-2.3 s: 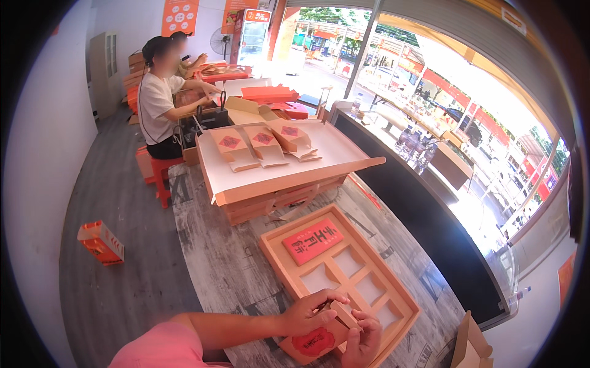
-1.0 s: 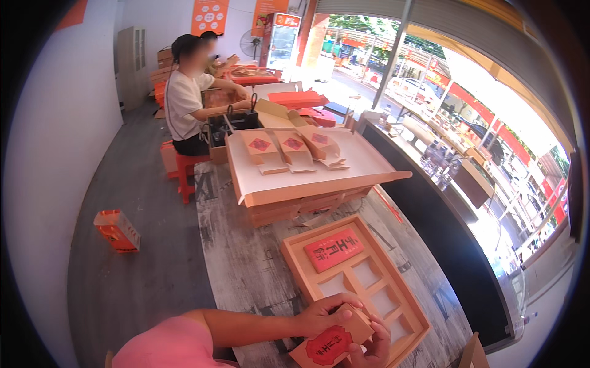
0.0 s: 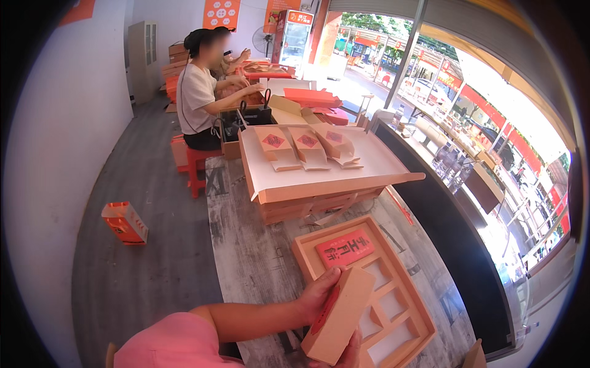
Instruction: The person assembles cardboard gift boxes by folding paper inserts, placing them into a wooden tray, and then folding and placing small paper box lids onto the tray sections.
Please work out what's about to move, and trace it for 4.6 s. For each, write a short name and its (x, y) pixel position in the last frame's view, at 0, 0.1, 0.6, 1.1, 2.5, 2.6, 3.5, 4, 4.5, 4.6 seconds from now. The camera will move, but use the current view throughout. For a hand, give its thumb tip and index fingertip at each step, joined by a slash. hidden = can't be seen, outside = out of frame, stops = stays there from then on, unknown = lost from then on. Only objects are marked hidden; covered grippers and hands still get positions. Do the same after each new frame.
long kraft box with red label: (338, 315) (340, 320) (345, 311) (342, 313) (407, 339) stops
left hand: (336, 267)/(351, 271) (342, 273)/(355, 277) (334, 265)/(357, 280) (338, 271)/(359, 283) (350, 346)/(364, 332) (350, 348)/(368, 331) (375, 360)/(379, 344) (370, 349)/(386, 337) stops
right hand: (305, 360)/(350, 323) (309, 359)/(350, 324) (323, 352)/(347, 327) (321, 361)/(355, 326) outside/(410, 353) outside/(410, 353) outside/(400, 365) (383, 367)/(395, 358) outside/(392, 362) (382, 367)/(392, 362)

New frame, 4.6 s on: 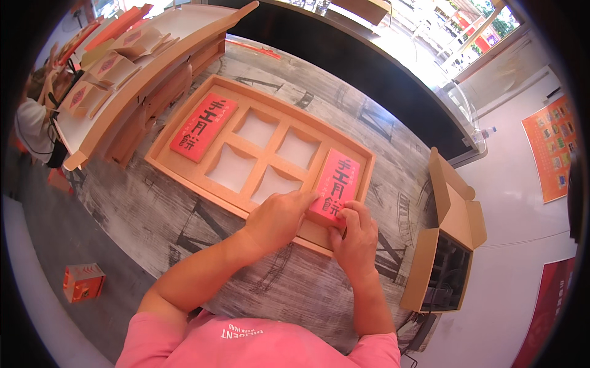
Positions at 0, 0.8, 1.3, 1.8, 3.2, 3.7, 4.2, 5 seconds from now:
small kraft box with red diamond: (85, 98) (85, 98) (85, 98) (85, 98) (141, 48) (247, 150) (277, 207) (281, 218)
left hand: (303, 213)/(314, 195) (312, 222)/(315, 206) (293, 212)/(287, 207) (77, 108)/(81, 83) (121, 89)/(110, 28) (252, 207)/(219, 143) (240, 216)/(235, 167) (265, 214)/(270, 178)
right hand: (337, 227)/(342, 217) (329, 225)/(336, 211) (337, 222)/(343, 215) (285, 256)/(284, 245) (300, 231)/(297, 209) (272, 245)/(296, 209) (293, 224)/(310, 184) (304, 211)/(312, 186)

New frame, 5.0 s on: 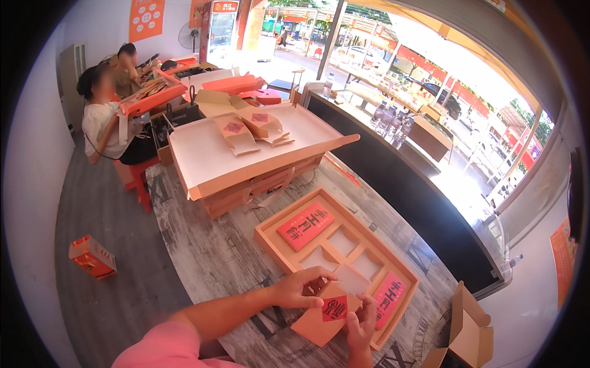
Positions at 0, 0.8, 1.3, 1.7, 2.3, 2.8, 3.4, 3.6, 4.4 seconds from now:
small kraft box with red diamond: (329, 312) (326, 316) (326, 317) (321, 320) (318, 318) (312, 319) (314, 320) stops
left hand: (323, 304)/(333, 281) (326, 296)/(331, 285) (321, 297)/(324, 281) (323, 300)/(326, 288) (329, 303)/(335, 288) (334, 305)/(337, 286) (335, 308)/(335, 288) (335, 307)/(336, 288) (335, 300)/(341, 293)
right hand: (349, 312)/(360, 295) (346, 313)/(362, 295) (342, 312)/(352, 297) (339, 312)/(346, 304) (339, 315)/(347, 313) (342, 314)/(344, 315) (342, 318)/(348, 315) (342, 318)/(349, 316) (342, 314)/(347, 308)

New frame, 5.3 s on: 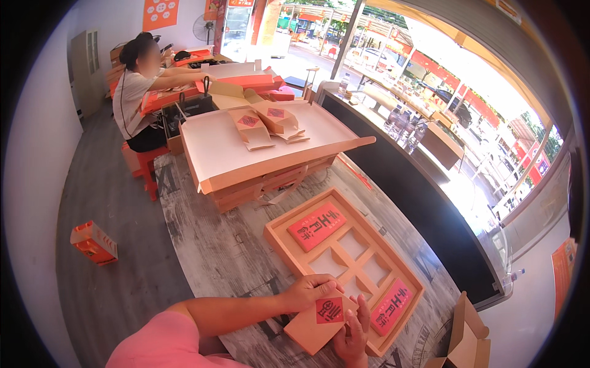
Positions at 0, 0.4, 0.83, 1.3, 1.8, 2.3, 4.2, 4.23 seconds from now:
small kraft box with red diamond: (322, 319) (353, 312) (338, 313) (340, 315) (338, 318) (338, 317) (352, 316) (351, 316)
left hand: (335, 285)/(341, 291) (332, 291)/(347, 276) (333, 311)/(344, 278) (340, 311)/(334, 302) (340, 304)/(343, 290) (334, 309)/(347, 292) (337, 335)/(354, 299) (334, 342)/(355, 299)
right hand: (342, 323)/(349, 310) (338, 324)/(363, 305) (342, 326)/(363, 305) (346, 324)/(357, 308) (351, 320)/(367, 308) (352, 321)/(357, 314) (370, 314)/(368, 308) (372, 314)/(370, 307)

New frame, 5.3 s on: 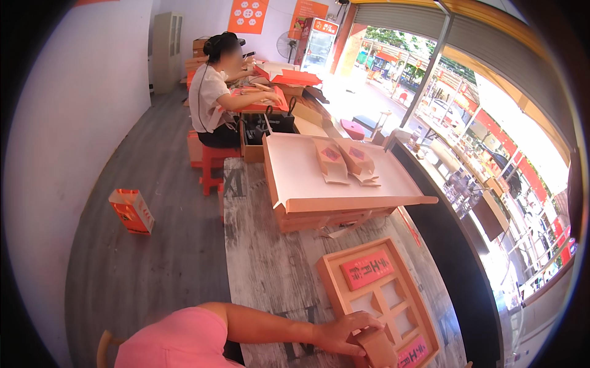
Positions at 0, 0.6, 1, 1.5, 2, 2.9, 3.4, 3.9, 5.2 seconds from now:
small kraft box with red diamond: (377, 348) (383, 342) (379, 346) (376, 338) (378, 361) (366, 355) (376, 343) (396, 291) (388, 291)
left hand: (362, 355)/(382, 325) (363, 356)/(383, 317) (361, 356)/(386, 315) (351, 354)/(380, 309) (354, 357)/(367, 347) (346, 358)/(365, 349) (357, 346)/(375, 337) (381, 301)/(391, 285) (382, 299)/(389, 288)
right hand: (379, 364)/(390, 350) (375, 362)/(393, 353) (378, 367)/(390, 361) (374, 361)/(393, 342) (405, 365)/(396, 360) (367, 365)/(382, 351) (383, 361)/(388, 348) (346, 358)/(362, 348) (344, 356)/(357, 350)

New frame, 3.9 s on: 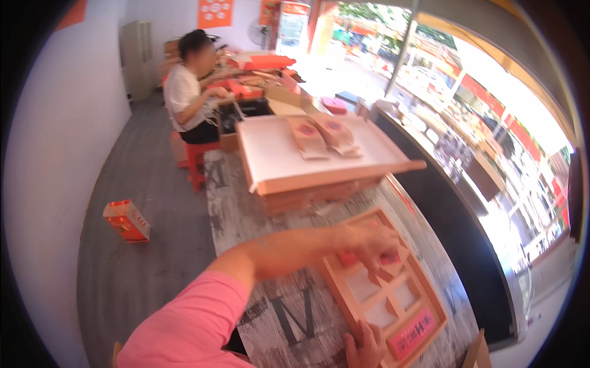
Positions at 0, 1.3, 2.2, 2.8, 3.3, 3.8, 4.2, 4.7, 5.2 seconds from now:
small kraft box with red diamond: (309, 136) (309, 136) (295, 135) (374, 177) (373, 300) (384, 334) (369, 330) (355, 338) (347, 342)
left hand: (373, 272)/(381, 255) (374, 270)/(381, 258) (284, 138)/(278, 132) (347, 166)/(354, 153) (350, 295)/(359, 280) (356, 348)/(370, 340) (362, 327)/(377, 292) (357, 326)/(370, 311) (357, 320)/(360, 317)
right hand: (346, 336)/(360, 324) (344, 335)/(356, 326) (345, 334)/(355, 326) (341, 332)/(352, 325) (369, 340)/(389, 323) (373, 336)/(380, 320) (365, 337)/(371, 324) (376, 339)/(387, 324) (372, 337)/(375, 328)

